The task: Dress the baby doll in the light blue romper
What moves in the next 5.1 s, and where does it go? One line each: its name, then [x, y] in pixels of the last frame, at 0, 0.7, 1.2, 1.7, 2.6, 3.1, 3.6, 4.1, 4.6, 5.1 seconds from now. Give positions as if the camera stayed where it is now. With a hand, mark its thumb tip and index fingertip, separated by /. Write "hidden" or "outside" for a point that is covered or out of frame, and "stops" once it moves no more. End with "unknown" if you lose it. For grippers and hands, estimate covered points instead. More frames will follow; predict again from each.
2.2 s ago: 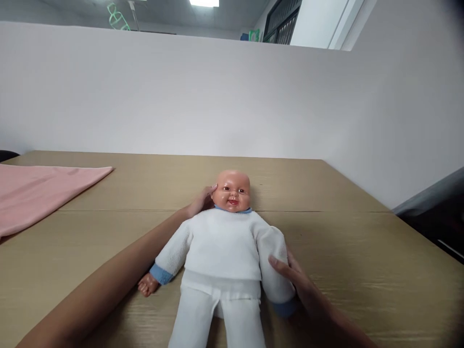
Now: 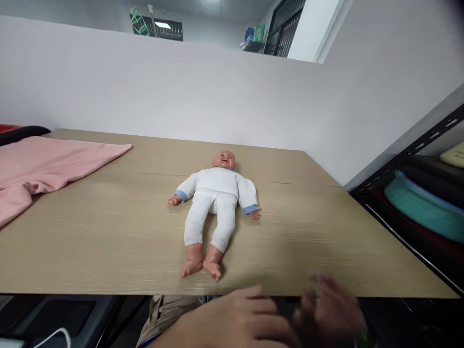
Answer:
light blue romper: hidden [234, 329] outside [201, 285] [235, 245] [231, 262] [216, 254] [209, 235] [207, 236] [199, 264]
left hand: outside [202, 347]/[218, 324] [209, 333]/[219, 268] [196, 256]/[195, 252] [224, 278]/[232, 245] unknown

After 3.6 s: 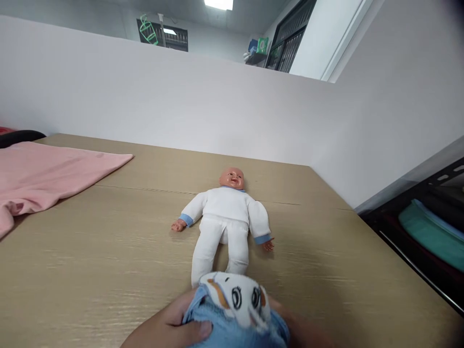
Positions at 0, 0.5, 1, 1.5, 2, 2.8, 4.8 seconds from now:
light blue romper: [233, 317] [225, 292] [219, 284] [208, 317] [210, 310] [211, 264] [234, 288]
left hand: [203, 333]/[224, 302] [200, 320]/[218, 301] [202, 283]/[198, 253] [188, 308]/[186, 292] [187, 314]/[197, 283] [189, 266]/[192, 257] [218, 311]/[238, 290]

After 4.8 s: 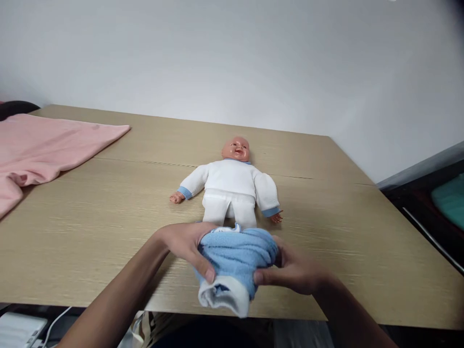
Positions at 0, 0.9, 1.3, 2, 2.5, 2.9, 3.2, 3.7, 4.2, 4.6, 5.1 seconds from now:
light blue romper: [233, 261] [245, 245] [247, 268] [245, 265] [246, 274] [249, 281] [241, 281] [244, 266] [236, 257] [240, 257] [231, 250]
left hand: [213, 284]/[238, 262] [240, 242]/[245, 231] [228, 254]/[242, 247] [232, 257]/[244, 238] [228, 265]/[251, 238] [232, 277]/[250, 235] [230, 278]/[247, 232] [235, 275]/[251, 252] [226, 275]/[239, 237] [247, 276]/[241, 257] [210, 260]/[210, 240]
right hand: [253, 287]/[242, 271] [263, 253]/[264, 248] [257, 280]/[259, 259] [249, 274]/[253, 254] [243, 287]/[251, 259] [249, 300]/[259, 273] [249, 298]/[255, 280] [255, 273]/[254, 260] [254, 273]/[267, 251] [256, 278]/[253, 247] [260, 222]/[258, 228]

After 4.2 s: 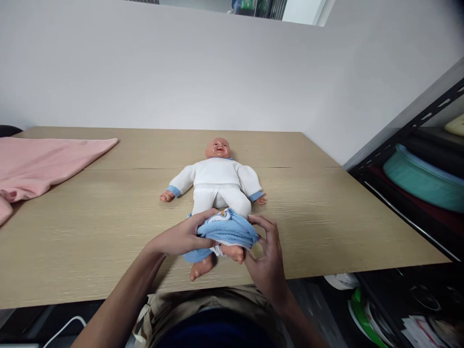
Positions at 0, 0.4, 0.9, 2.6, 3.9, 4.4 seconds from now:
baby doll in white outfit: [217, 185] [217, 185] [217, 186] [225, 188] [229, 184] [227, 184]
light blue romper: [225, 232] [228, 232] [220, 228] [226, 201] [232, 197] [230, 200]
left hand: [217, 246]/[227, 217] [233, 241]/[229, 231] [202, 235]/[201, 224] [203, 179]/[207, 179] [205, 176]/[209, 173] [202, 174]/[207, 172]
right hand: [242, 244]/[249, 221] [243, 247]/[240, 224] [244, 202]/[243, 210] unknown

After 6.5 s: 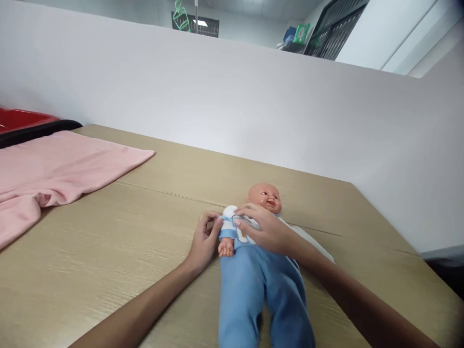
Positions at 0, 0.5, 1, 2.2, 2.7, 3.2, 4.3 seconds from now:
light blue romper: [257, 276] [259, 274] [258, 275] [265, 271] [268, 273] [264, 274] [269, 272]
left hand: [222, 218]/[222, 221] [229, 211]/[226, 216] [241, 212]/[236, 214] [230, 235]/[230, 228] [240, 224]/[239, 222] [240, 218]/[238, 215] [287, 238]/[284, 226]
right hand: [236, 223]/[231, 221] [239, 217]/[240, 217] [242, 215]/[246, 217] [255, 214]/[254, 214] [254, 217]/[258, 225] [250, 218]/[255, 226] [322, 267]/[319, 242]

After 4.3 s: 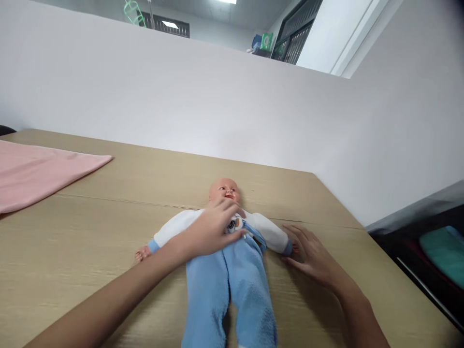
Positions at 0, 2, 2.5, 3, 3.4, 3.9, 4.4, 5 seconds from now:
baby doll in white outfit: [223, 242] [228, 245] [230, 243] [229, 245] stops
light blue romper: [227, 268] [235, 270] [238, 269] [237, 271] [235, 272] [237, 277] [238, 278] [234, 272]
left hand: [245, 230]/[243, 219] [247, 203]/[247, 208] [241, 208]/[247, 206] [239, 208]/[246, 204] [237, 208]/[244, 205] [248, 216]/[249, 206] [248, 239]/[251, 232] [207, 240]/[200, 247]

